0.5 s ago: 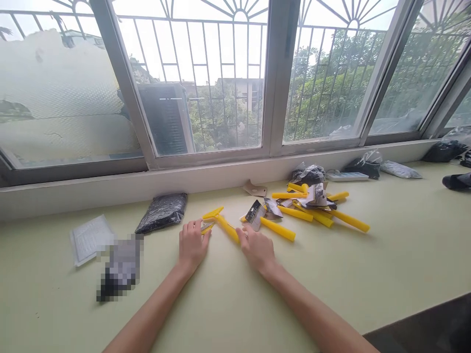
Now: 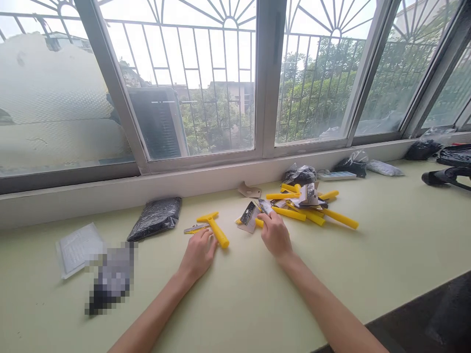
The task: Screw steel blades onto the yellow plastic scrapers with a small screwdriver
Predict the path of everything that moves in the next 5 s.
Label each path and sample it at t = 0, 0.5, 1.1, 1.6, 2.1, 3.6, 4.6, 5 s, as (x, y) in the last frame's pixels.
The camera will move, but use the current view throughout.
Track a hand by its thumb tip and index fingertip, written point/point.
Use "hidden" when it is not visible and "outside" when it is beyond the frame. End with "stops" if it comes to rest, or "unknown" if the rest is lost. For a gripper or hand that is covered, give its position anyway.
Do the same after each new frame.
yellow plastic scraper: (262, 224) (242, 234) (238, 240) (233, 240) (228, 231) (235, 243) (237, 249) (226, 240)
small screwdriver: (245, 223) (247, 222) (241, 226) (236, 228) (247, 221) (241, 253) (246, 244) (233, 232)
printed cardboard sleeve: (249, 216) (228, 227) (221, 238) (222, 237) (250, 232) (248, 193) stops
left hand: (215, 240)/(217, 235) (212, 234)/(213, 229) (217, 235)/(217, 237) (217, 235)/(215, 237) (208, 229)/(203, 235) (216, 240)/(212, 233) (233, 250)/(224, 237) (223, 242)/(214, 234)
right hand: (265, 221)/(257, 218) (239, 237)/(240, 234) (235, 245)/(235, 241) (231, 252)/(231, 241) (257, 228)/(249, 226) (241, 258)/(234, 251) (248, 246)/(244, 245) (235, 232)/(232, 234)

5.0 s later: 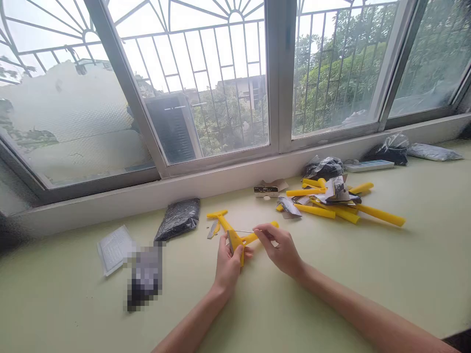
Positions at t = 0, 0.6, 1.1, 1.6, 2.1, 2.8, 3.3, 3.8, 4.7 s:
small screwdriver: (255, 232) (260, 242) stops
right hand: (258, 233)/(255, 234) (262, 246)/(257, 248) (266, 235)/(264, 243) (262, 242)/(261, 248) (262, 241)/(260, 246) (255, 246)/(264, 252) (259, 241)/(259, 244) (261, 239)/(262, 244) (261, 240)/(270, 254)

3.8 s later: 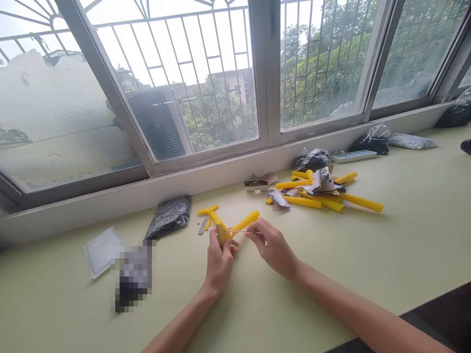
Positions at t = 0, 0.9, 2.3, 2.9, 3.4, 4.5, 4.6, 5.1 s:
right hand: (249, 232)/(251, 237) (249, 233)/(258, 246) (249, 233)/(250, 238) (248, 234)/(249, 242) (247, 235)/(251, 241) (250, 233)/(250, 239) (248, 235)/(250, 240) (248, 236)/(253, 245)

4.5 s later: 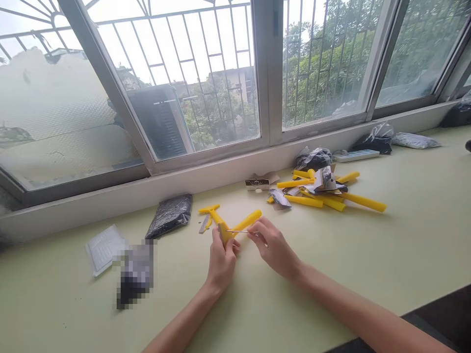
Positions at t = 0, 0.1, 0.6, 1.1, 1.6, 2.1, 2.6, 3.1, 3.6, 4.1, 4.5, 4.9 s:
yellow plastic scraper: (238, 227) (239, 227) (238, 228) (238, 228) (238, 228) (238, 227) (237, 228) (237, 227) (218, 213) (221, 216) (211, 212) (225, 219)
small screwdriver: (250, 231) (249, 232) (249, 234) (250, 231) (249, 232) (249, 231) (250, 232) (250, 234) (253, 227) (253, 228) (251, 230) (245, 243)
left hand: (233, 237)/(229, 231) (233, 237)/(230, 232) (233, 237)/(229, 231) (233, 237)/(230, 231) (234, 238)/(229, 230) (234, 238)/(229, 231) (233, 238)/(228, 228) (231, 237)/(229, 230) (219, 230)/(224, 223) (229, 232)/(226, 219) (206, 223)/(204, 214) (217, 226)/(217, 217)
right hand: (251, 232)/(251, 238) (249, 234)/(251, 239) (249, 235)/(254, 244) (252, 230)/(259, 243) (249, 233)/(251, 240) (250, 234)/(248, 238) (250, 234)/(251, 241) (250, 233)/(250, 239) (254, 227)/(255, 233) (253, 229)/(255, 235) (252, 231)/(254, 237) (246, 244)/(247, 251)

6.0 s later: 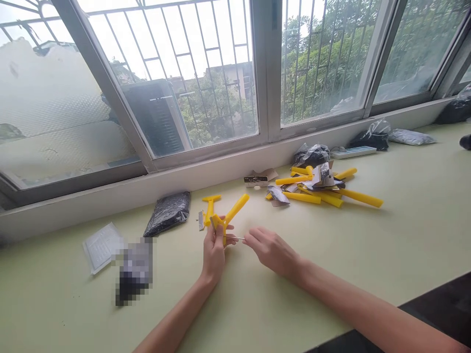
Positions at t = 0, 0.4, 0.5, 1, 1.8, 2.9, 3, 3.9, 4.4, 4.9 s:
small screwdriver: (244, 239) (242, 238) (243, 237) (244, 235) (243, 235) (243, 237) (244, 236) (242, 237) (244, 237) (235, 295)

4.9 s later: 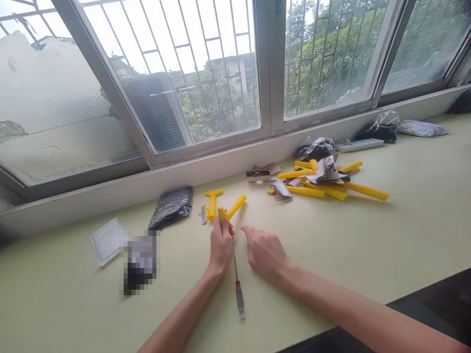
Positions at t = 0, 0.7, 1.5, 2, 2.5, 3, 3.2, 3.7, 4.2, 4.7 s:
small screwdriver: (238, 285) (238, 256) (242, 237) (244, 234) (248, 232) (249, 234) (248, 231) (249, 231) (248, 230) (253, 227)
left hand: (228, 216)/(230, 214) (217, 215)/(219, 213) (220, 215)/(223, 212) (220, 215)/(223, 211) (223, 215)/(226, 211) (224, 215)/(227, 211) (225, 215)/(227, 211) (225, 215)/(228, 212) (223, 214)/(227, 210) (226, 215)/(233, 212)
right hand: (253, 241)/(245, 237) (240, 272)/(245, 275) (250, 243)/(241, 243) (250, 238)/(245, 244) (251, 233)/(256, 249) (247, 237)/(250, 243) (249, 233)/(255, 245) (251, 232)/(252, 241) (249, 232)/(255, 240) (255, 226)/(260, 238)

